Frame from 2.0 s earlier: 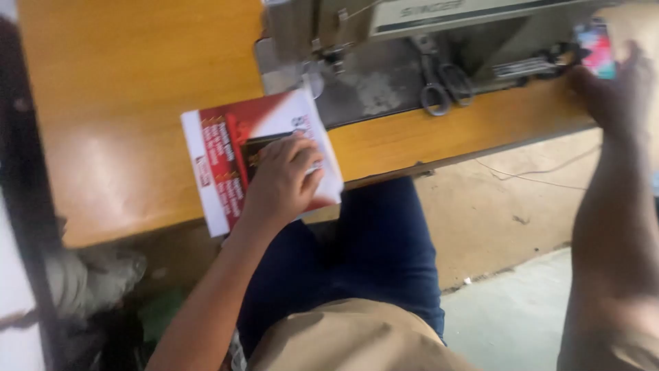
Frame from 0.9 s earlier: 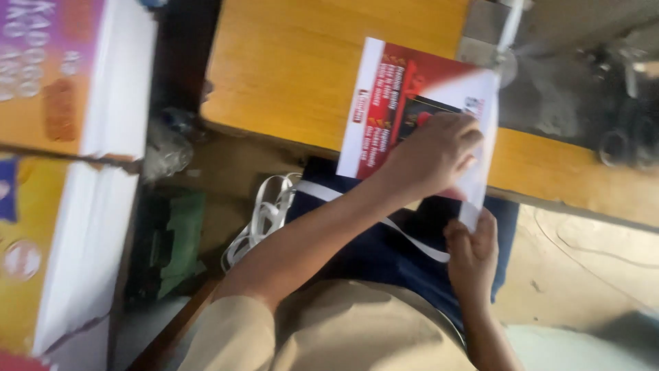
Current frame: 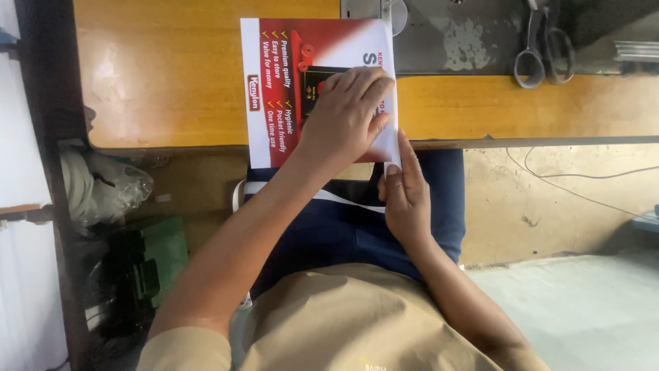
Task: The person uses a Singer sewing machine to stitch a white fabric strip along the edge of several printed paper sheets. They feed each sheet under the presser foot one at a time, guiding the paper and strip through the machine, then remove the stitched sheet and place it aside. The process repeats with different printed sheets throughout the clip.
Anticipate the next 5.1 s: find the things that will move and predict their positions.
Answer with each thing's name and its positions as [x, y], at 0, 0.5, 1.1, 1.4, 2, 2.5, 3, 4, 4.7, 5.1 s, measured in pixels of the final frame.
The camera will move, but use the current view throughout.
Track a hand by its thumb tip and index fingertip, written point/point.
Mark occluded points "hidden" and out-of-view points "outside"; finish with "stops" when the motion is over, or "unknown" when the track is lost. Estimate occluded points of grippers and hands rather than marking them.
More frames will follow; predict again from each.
red Kenylon sachet printed sheet: [317, 93] [317, 90] [316, 83] [315, 77] [317, 77] [317, 77] [314, 51] outside outside outside
white fabric strip: [392, 139] [392, 117] [396, 106] [397, 96] [394, 123] [394, 118] [395, 98] [388, 67] [393, 59] [402, 92]
left hand: [389, 115]/[389, 88] [393, 113]/[394, 78] [399, 123]/[392, 77] [397, 115]/[389, 74] [399, 107]/[391, 75] [394, 128]/[391, 103] [391, 108]/[390, 81] [385, 77]/[383, 67] [381, 64]/[396, 46] [396, 67]/[395, 55]
right hand: [393, 168]/[400, 133] [399, 173]/[394, 138] [402, 167]/[396, 133] [401, 159]/[398, 125] [400, 169]/[397, 141] [403, 170]/[394, 139] [403, 148]/[394, 120] [399, 89]/[386, 71] [389, 82]/[392, 59] [398, 139]/[397, 108]

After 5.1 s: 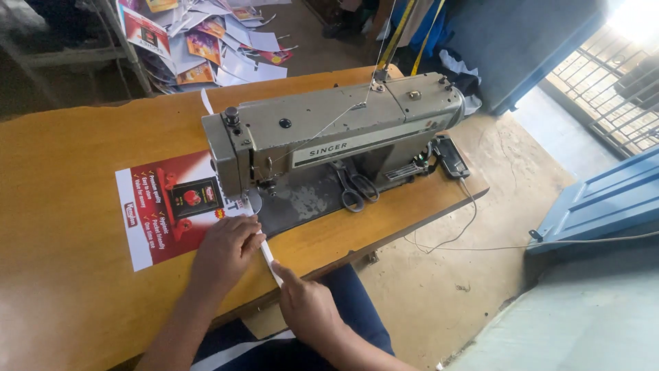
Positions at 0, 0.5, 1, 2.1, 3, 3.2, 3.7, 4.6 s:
left hand: [262, 237]/[260, 228] [270, 248]/[260, 230] [270, 249]/[259, 231] [273, 257]/[261, 239] stops
right hand: [285, 286]/[276, 264] [288, 295]/[280, 272] [288, 297]/[276, 273] [288, 299]/[280, 276] [288, 302]/[282, 275] stops

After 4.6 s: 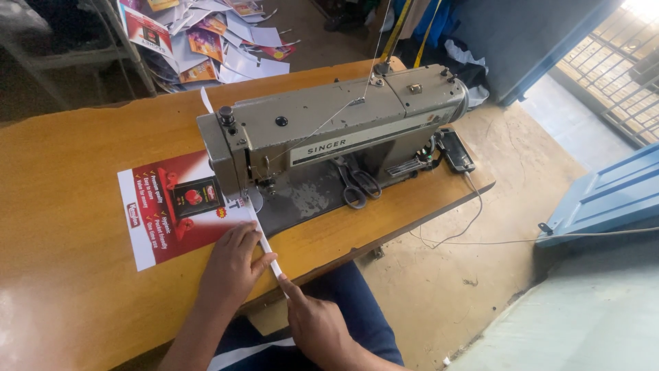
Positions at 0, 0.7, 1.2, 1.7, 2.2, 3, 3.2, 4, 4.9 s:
right hand: [290, 305]/[283, 276] [289, 303]/[280, 276] [290, 305]/[281, 277] [289, 306]/[282, 277] [291, 306]/[282, 279] [290, 310]/[282, 279] [289, 309]/[281, 281] [288, 308]/[271, 283] [285, 293]/[270, 270]

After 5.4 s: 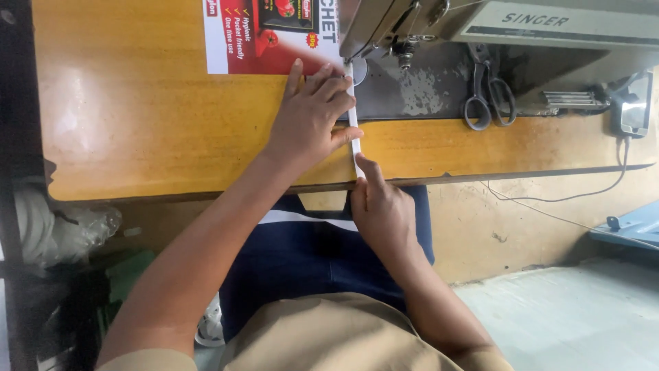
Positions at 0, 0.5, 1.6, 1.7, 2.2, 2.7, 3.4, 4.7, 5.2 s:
yellow and blue Zesta printed sheet: hidden outside outside outside outside outside outside [290, 171] [288, 161]
white fabric strip: [355, 139] [359, 159] [359, 156] [354, 151] [357, 148] [358, 149] [356, 152] [362, 167] [362, 165]
left hand: [360, 133]/[349, 106] [365, 160]/[358, 127] [370, 176]/[362, 157] [366, 182]/[359, 169] [70, 96]/[53, 72] outside outside [346, 183]/[342, 165] [351, 176]/[346, 159]
right hand: [363, 183]/[360, 159] [362, 212]/[367, 180] [369, 215]/[362, 186] [363, 218]/[360, 188] [369, 207]/[363, 181] [368, 216]/[363, 181] [366, 225]/[362, 183] [373, 221]/[368, 189] [370, 218]/[367, 186]

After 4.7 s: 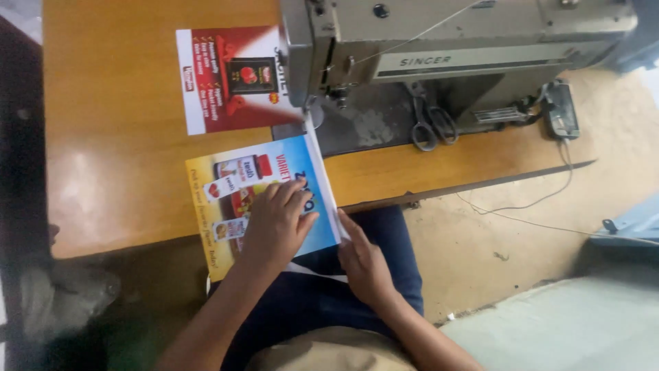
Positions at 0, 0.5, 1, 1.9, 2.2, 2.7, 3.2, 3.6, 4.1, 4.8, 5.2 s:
yellow and blue Zesta printed sheet: [263, 206] [256, 198] [256, 198] [256, 200] [254, 199] [252, 199] [252, 197] [252, 198] [254, 197] [250, 183] [246, 171]
white fabric strip: [328, 196] [327, 194] [326, 194] [325, 193] [326, 198] [322, 187] [321, 188] [322, 189] [322, 187] [319, 177] [317, 168]
left hand: [315, 211]/[309, 196] [318, 204]/[312, 190] [317, 205]/[312, 188] [332, 191]/[318, 164] [332, 191]/[317, 165] [332, 191]/[315, 159] [329, 193]/[317, 162] [329, 194]/[318, 163] [333, 194]/[318, 161] [331, 185]/[314, 151] [330, 178]/[312, 143]
right hand: [344, 243]/[338, 215] [341, 239]/[334, 211] [341, 241]/[336, 212] [343, 244]/[330, 219] [334, 229]/[336, 203] [334, 232]/[326, 204] [332, 235]/[326, 207] [334, 235]/[327, 206] [334, 234]/[327, 206] [332, 221]/[324, 193] [331, 211]/[322, 186]

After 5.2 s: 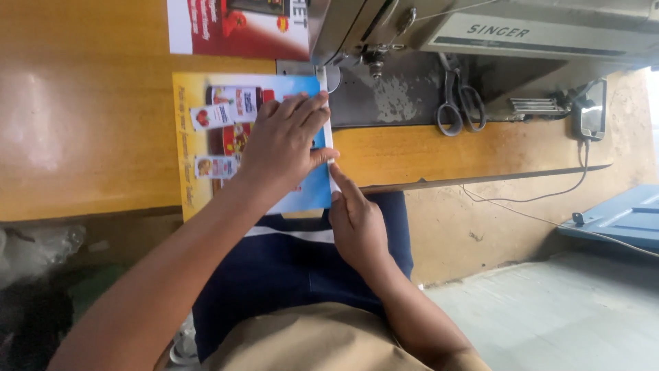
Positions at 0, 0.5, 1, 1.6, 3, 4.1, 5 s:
yellow and blue Zesta printed sheet: [252, 144] [253, 140] [252, 142] [253, 143] [255, 137] [251, 119] [255, 139]
white fabric strip: [329, 144] [329, 144] [332, 161] stops
left hand: [343, 157]/[327, 113] [344, 147]/[325, 105] [331, 146]/[328, 114] [332, 147]/[328, 111] [330, 147]/[330, 111] [326, 143]/[324, 110] [331, 146]/[330, 111]
right hand: [342, 196]/[333, 165] [337, 200]/[334, 165] [335, 208]/[333, 175] [335, 199]/[326, 175] [335, 212]/[335, 177] [333, 191]/[336, 165] [338, 199]/[328, 174]

